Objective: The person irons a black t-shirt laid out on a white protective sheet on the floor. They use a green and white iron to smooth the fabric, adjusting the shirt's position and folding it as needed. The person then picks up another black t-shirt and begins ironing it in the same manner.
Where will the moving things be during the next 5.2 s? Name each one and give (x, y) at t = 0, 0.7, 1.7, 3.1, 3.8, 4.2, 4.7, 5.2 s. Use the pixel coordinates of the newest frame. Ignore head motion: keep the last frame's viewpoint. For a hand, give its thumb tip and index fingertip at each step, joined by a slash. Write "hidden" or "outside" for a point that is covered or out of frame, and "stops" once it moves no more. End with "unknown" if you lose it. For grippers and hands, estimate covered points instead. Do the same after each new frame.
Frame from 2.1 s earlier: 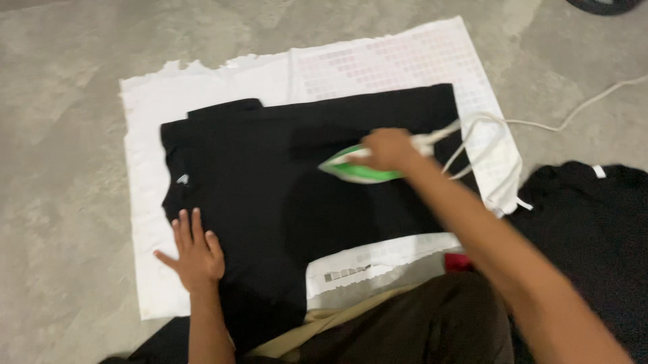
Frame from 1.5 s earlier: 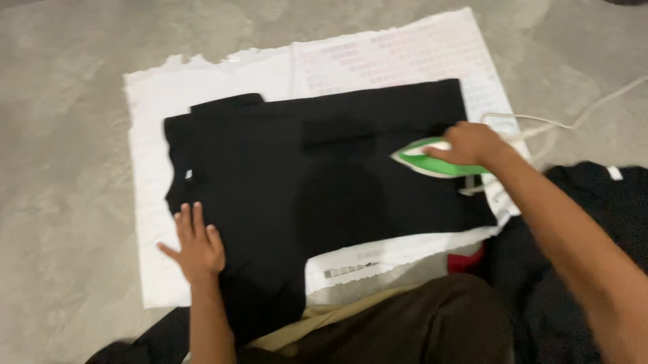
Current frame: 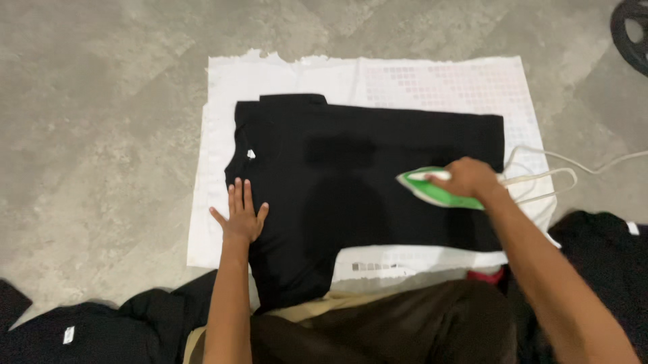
green and white iron: (446, 188) (374, 189) (489, 171) (526, 171) (527, 169) (525, 170) (530, 176) (559, 183)
black t-shirt: (349, 182) (349, 182) (360, 189) (321, 169) (323, 164) (327, 165) (338, 158) (345, 165)
left hand: (264, 201)/(247, 182) (263, 201)/(245, 182) (268, 100)/(266, 100) (440, 181)/(438, 181) (452, 167)/(454, 161) (475, 108)/(482, 116) (477, 101)/(490, 90) (479, 245)/(477, 247)
right hand: (425, 176)/(447, 182) (351, 181)/(378, 182) (513, 146)/(500, 181) (558, 160)/(540, 189) (561, 159)/(543, 189) (561, 161)/(539, 190) (570, 170)/(548, 196) (600, 179)/(566, 200)

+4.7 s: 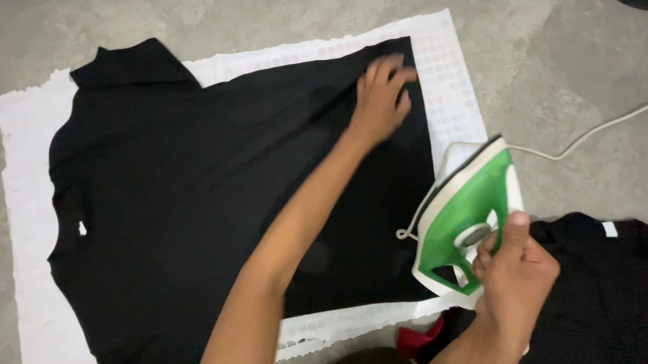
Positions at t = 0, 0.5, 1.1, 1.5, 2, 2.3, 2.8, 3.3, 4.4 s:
green and white iron: (468, 222) (508, 231) (334, 223) (212, 249) (287, 176) (203, 218) (361, 158) (312, 207) (328, 127)
black t-shirt: (238, 197) (258, 197) (262, 204) stops
left hand: (400, 97)/(413, 81) (424, 295)/(421, 298) (140, 205)/(129, 181) (120, 197)/(117, 169) (127, 199)/(119, 169) (127, 200)/(118, 170) (126, 201)/(117, 171) (126, 204)/(116, 173) (127, 204)/(111, 174)
right hand: (522, 213)/(492, 256) (567, 226)/(520, 259) (334, 218)/(354, 228) (174, 248)/(216, 237) (259, 150)/(296, 151) (176, 217)/(214, 202) (331, 144)/(362, 146) (289, 216)/(318, 203) (301, 109)/(340, 108)

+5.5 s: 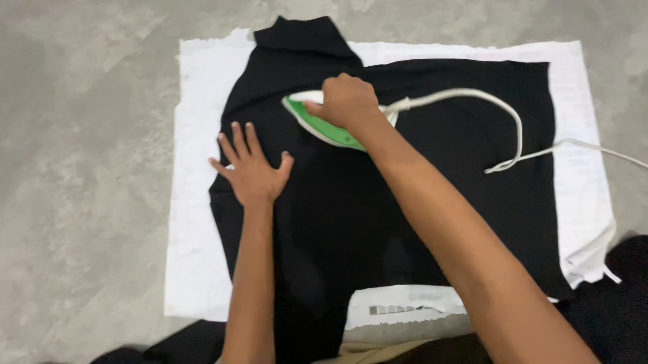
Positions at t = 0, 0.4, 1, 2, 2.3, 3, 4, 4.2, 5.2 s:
green and white iron: (332, 119) (481, 124) (370, 185) (260, 133) (259, 134) (309, 184) (257, 201) (260, 203) (319, 185)
left hand: (286, 157)/(249, 123) (285, 151)/(246, 123) (248, 168)/(230, 139) (248, 215)/(242, 180) (250, 213)/(242, 180) (247, 216)/(238, 179) (236, 245)/(234, 226) (237, 246)/(234, 226) (243, 192)/(234, 171)
right hand: (305, 105)/(331, 103) (460, 101)/(489, 111) (351, 185)/(369, 170) (228, 122)/(258, 108) (227, 123)/(259, 112) (281, 161)/(312, 156) (230, 197)/(259, 182) (232, 199)/(262, 183) (295, 169)/(326, 167)

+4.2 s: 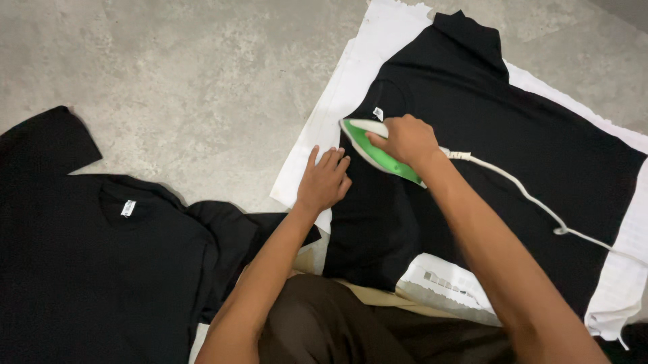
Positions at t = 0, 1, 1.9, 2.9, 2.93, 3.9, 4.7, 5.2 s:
green and white iron: (383, 150) (439, 158) (421, 121) (399, 129) (400, 129) (398, 125) (395, 123) (404, 126)
left hand: (347, 175)/(349, 159) (373, 135)/(371, 114) (381, 135)/(387, 116) (350, 145)/(357, 127) (351, 145)/(357, 128) (351, 146)/(355, 134) (353, 148)/(361, 124) (351, 148)/(358, 124)
right hand: (368, 134)/(389, 136) (431, 135)/(450, 147) (413, 99)/(433, 107) (380, 115)/(403, 112) (381, 116)/(403, 112) (381, 106)/(404, 109) (384, 99)/(407, 105) (391, 106)/(413, 109)

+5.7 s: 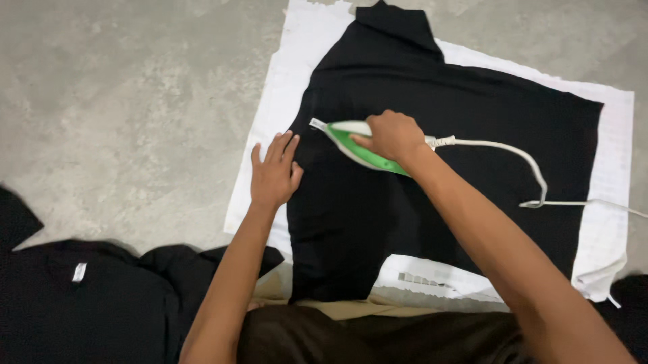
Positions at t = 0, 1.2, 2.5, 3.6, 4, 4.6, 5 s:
green and white iron: (373, 148) (477, 132) (452, 186) (443, 205) (548, 227) outside outside
left hand: (294, 164)/(296, 137) (345, 159)/(337, 128) (320, 150)/(318, 123) (343, 153)/(338, 131) (338, 154)/(334, 136) (338, 153)/(334, 136) (333, 152)/(328, 137)
right hand: (350, 137)/(372, 133) (457, 117)/(471, 115) (427, 187)/(439, 183) (401, 210)/(417, 209) (526, 223)/(547, 232) outside outside

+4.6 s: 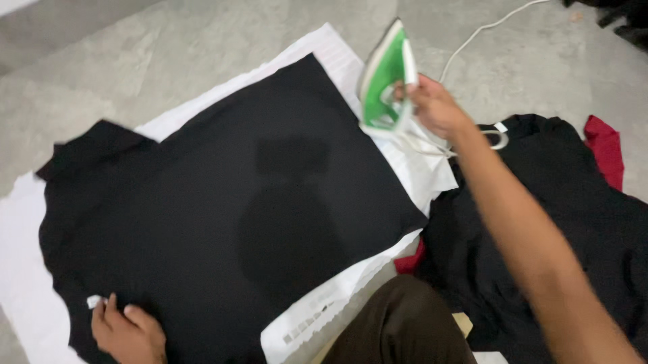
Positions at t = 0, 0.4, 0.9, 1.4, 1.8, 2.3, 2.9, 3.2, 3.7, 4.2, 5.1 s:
green and white iron: (389, 81) (377, 53) (375, 55) (353, 88) (353, 88) (353, 88) (353, 88) (353, 88) hidden hidden hidden
black t-shirt: (223, 222) (223, 222) (223, 222) (223, 222) (219, 227) (246, 227) (261, 296) (201, 350) outside outside outside
left hand: (126, 307)/(110, 295) (124, 308)/(110, 298) (128, 310)/(105, 302) (112, 334)/(64, 354) (106, 343)/(94, 345) (154, 324)/(140, 321) outside outside outside outside outside
right hand: (406, 87)/(402, 84) (384, 69)/(382, 64) (386, 82)/(391, 71) (199, 223)/(189, 226) (81, 239)/(68, 247) (154, 192)/(135, 189) outside outside outside outside outside

